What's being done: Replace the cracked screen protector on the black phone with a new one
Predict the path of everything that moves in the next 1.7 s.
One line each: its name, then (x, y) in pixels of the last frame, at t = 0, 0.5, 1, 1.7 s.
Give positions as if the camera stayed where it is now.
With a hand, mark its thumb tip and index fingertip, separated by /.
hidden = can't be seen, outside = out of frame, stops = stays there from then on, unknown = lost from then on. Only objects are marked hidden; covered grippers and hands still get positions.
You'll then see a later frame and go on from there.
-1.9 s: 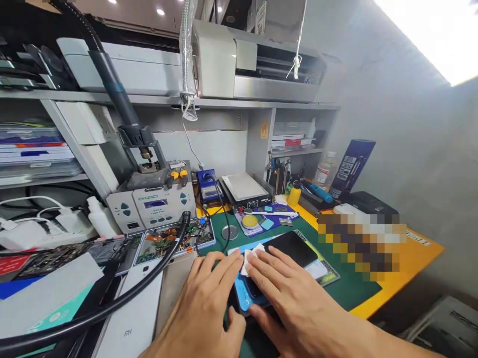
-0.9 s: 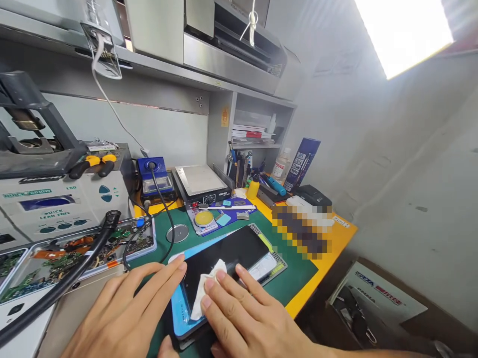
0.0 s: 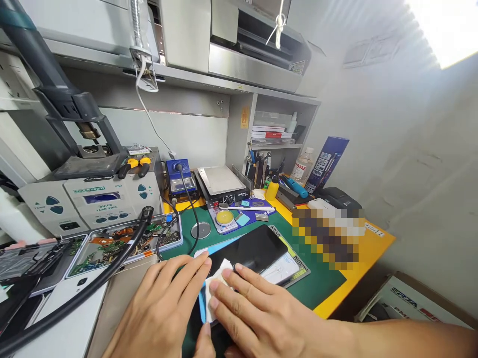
white cleaning wipe: (217, 284) (235, 281) (201, 264) (211, 300)
left hand: (197, 310)/(212, 264) (185, 318)/(211, 266) (177, 299)/(196, 244) (180, 284)/(190, 258)
right hand: (228, 348)/(214, 304) (250, 344)/(232, 299) (204, 319)/(195, 269) (218, 280)/(205, 267)

